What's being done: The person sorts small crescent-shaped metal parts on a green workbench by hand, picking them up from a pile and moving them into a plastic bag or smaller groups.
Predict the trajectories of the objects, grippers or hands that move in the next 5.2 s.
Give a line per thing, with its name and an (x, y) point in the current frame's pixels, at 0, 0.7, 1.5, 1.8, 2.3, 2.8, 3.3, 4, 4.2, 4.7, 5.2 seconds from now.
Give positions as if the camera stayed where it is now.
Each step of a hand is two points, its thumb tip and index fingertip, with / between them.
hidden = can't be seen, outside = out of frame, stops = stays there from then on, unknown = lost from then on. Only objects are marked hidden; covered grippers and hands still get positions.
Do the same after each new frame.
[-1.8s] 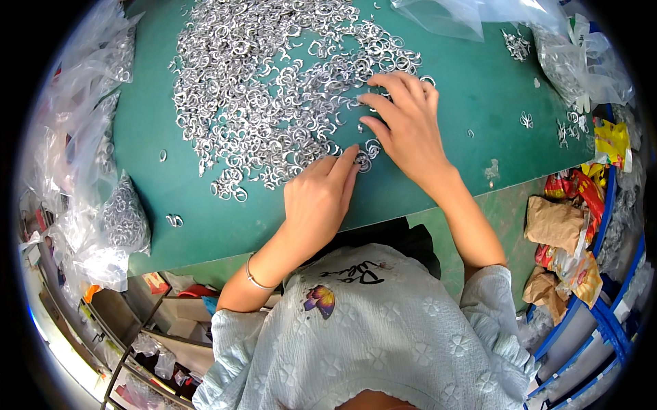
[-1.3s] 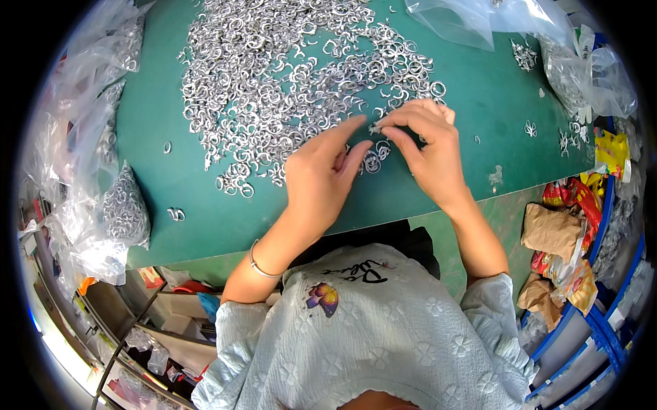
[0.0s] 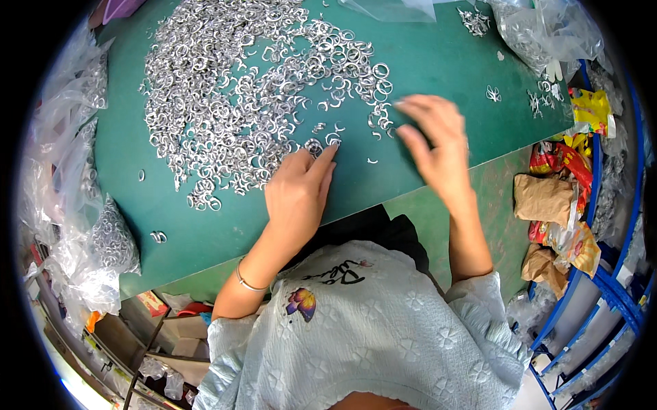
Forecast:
small bunch of crescent metal parts: hidden (350, 205) (298, 235) (298, 240) (290, 244) (288, 250) hidden hidden hidden hidden hidden
left hand: (327, 165)/(334, 149) (351, 176)/(370, 170) (298, 223)/(308, 202) (299, 228)/(308, 204) (287, 228)/(297, 206) (288, 229)/(297, 214) (258, 223)/(261, 207) (242, 207)/(237, 191) (256, 205)/(249, 191) (246, 203)/(243, 190) (260, 179)/(251, 171)
right hand: (401, 129)/(401, 109) (374, 156)/(377, 147) (324, 152)/(320, 141) (308, 159)/(308, 147) (320, 147)/(311, 135) (300, 166)/(284, 146) (305, 214)/(278, 194) (298, 191)/(279, 170) (301, 211)/(280, 195) (274, 174)/(258, 162) (279, 171)/(271, 161)

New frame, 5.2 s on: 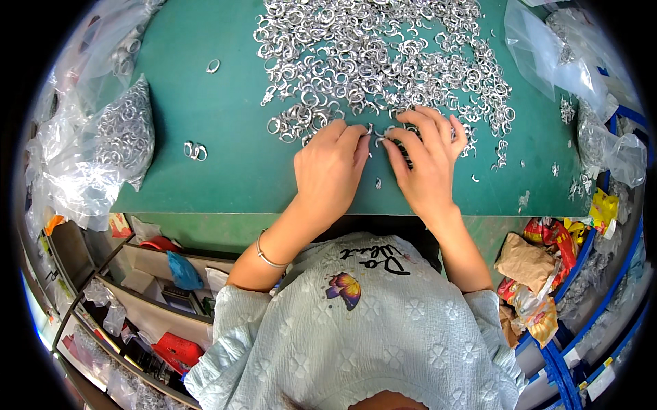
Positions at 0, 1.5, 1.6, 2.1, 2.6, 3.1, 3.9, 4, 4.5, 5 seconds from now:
small bunch of crescent metal parts: hidden hidden (282, 183) (275, 164) (216, 170) (190, 112) (163, 76) (160, 72) (148, 54) (148, 54)
left hand: (364, 141)/(363, 129) (320, 158)/(327, 144) (285, 151)/(297, 130) (257, 145)/(291, 118) (238, 159)/(233, 133) (184, 104)/(195, 84) (170, 49)/(168, 35) (172, 50)/(169, 35) (340, 164)/(372, 176) (231, 87)/(214, 83)
right hand: (387, 144)/(392, 131) (410, 137)/(387, 135) (416, 136)/(399, 152) (396, 149)/(369, 132) (397, 154)/(379, 141) (398, 163)/(382, 147) (394, 157)/(375, 167) (396, 158)/(377, 166) (365, 204)/(349, 190) (326, 187)/(304, 150)

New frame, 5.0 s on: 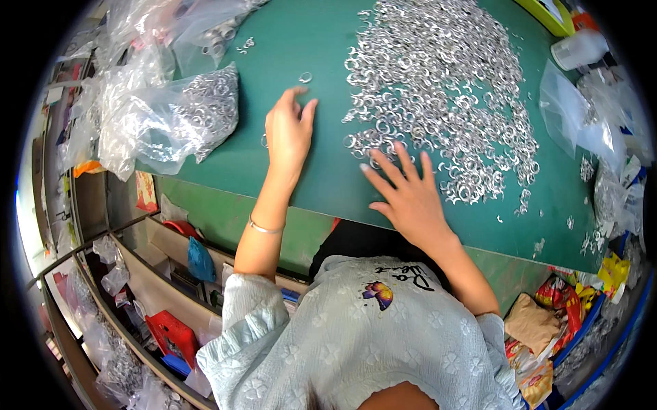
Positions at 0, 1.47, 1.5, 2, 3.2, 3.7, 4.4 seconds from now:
left hand: (316, 100)/(301, 92) (366, 159)/(376, 142) (371, 163)/(382, 145) (368, 157)/(387, 140) (414, 115)/(416, 102) (409, 141)/(417, 127) (437, 156)/(461, 170)
right hand: (376, 205)/(367, 168) (400, 163)/(402, 153) (403, 161)/(406, 152) (491, 151)/(478, 142) (506, 130)/(497, 133) (444, 152)/(449, 145) (444, 182)/(443, 176)

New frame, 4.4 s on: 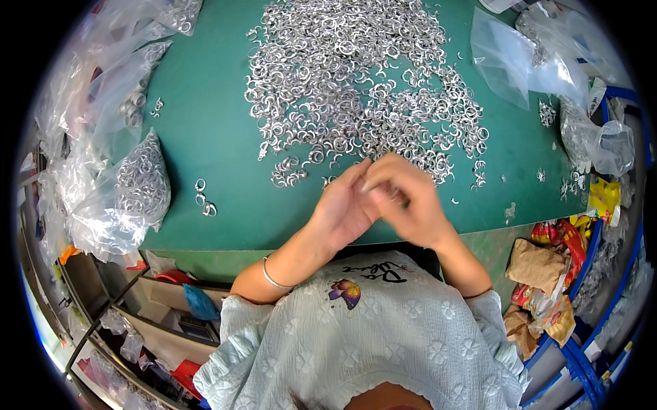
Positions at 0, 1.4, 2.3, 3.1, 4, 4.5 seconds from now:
handful of silver metal rings: hidden (345, 124) hidden hidden (298, 116) (280, 124)
left hand: (364, 162)/(394, 168) (338, 124)/(349, 122) (330, 123)/(329, 109) (323, 106)/(323, 94) (296, 98)/(309, 104) (303, 113)/(293, 127)
right hand: (372, 194)/(369, 187) (446, 82)/(440, 87) (365, 106)/(368, 100) (370, 97)/(373, 95) (347, 104)/(348, 96) (381, 88)/(380, 89)

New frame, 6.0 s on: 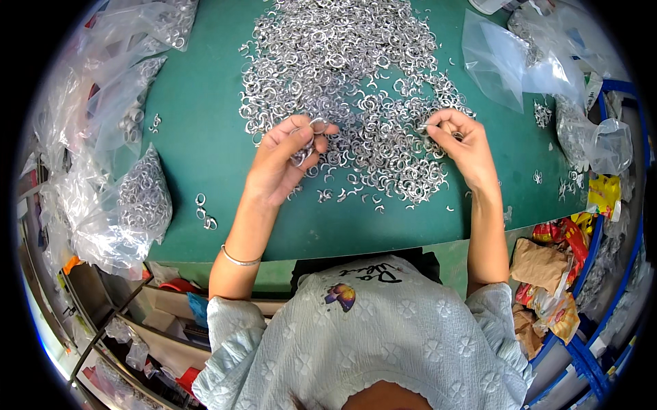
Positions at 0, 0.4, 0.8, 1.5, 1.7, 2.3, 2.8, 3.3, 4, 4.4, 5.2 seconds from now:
handful of silver metal rings: (306, 149) (325, 164) (330, 166) (338, 170) (336, 162) (332, 142) (337, 168) (355, 187) (368, 187) (382, 196) (362, 197)
left hand: (309, 127)/(316, 124) (341, 153)/(350, 148) (375, 172)/(376, 161) (346, 149)/(350, 156) (360, 145)/(355, 151) (365, 137)/(354, 139) (332, 145)/(327, 157) (366, 159)/(377, 170) (391, 182)/(392, 171) (394, 186)/(393, 177) (362, 163)/(388, 171)
right hand: (428, 128)/(428, 126) (464, 120)/(450, 106) (390, 161)/(393, 151) (427, 144)/(421, 144) (429, 152)/(424, 153) (442, 163)/(436, 160) (404, 165)/(404, 156) (400, 170)/(402, 156) (399, 169)/(399, 168) (405, 172)/(410, 172) (422, 149)/(413, 173)

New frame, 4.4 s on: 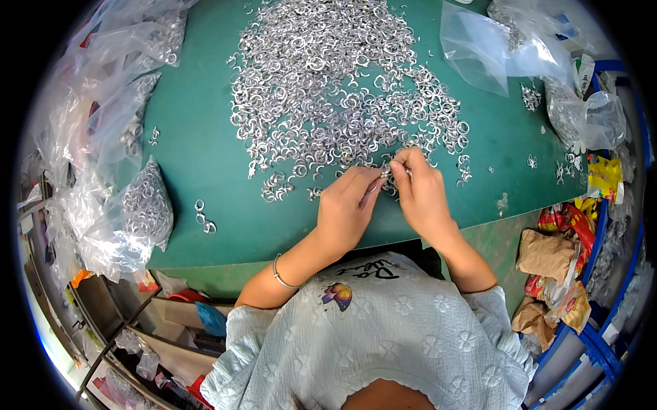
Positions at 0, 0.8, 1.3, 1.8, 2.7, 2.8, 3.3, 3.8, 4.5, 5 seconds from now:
handful of silver metal rings: (370, 191) (350, 193) (356, 181) (306, 198) (230, 210) (224, 211) (196, 216) stops
left hand: (380, 180)/(378, 171) (348, 160)/(374, 166) (348, 150)/(367, 156) (292, 163)/(307, 174) (202, 202)/(200, 199) (208, 199)/(203, 193) (277, 81)/(260, 51) (306, 122)/(308, 88) (314, 102)/(312, 81) (309, 124)/(319, 93)
right hand: (390, 166)/(396, 166) (403, 140)/(397, 165) (408, 134)/(405, 118) (378, 168)/(377, 133) (405, 171)/(399, 153) (402, 166)/(396, 148) (300, 55)/(299, 24) (331, 133)/(318, 99) (324, 132)/(320, 87) (340, 123)/(338, 84)

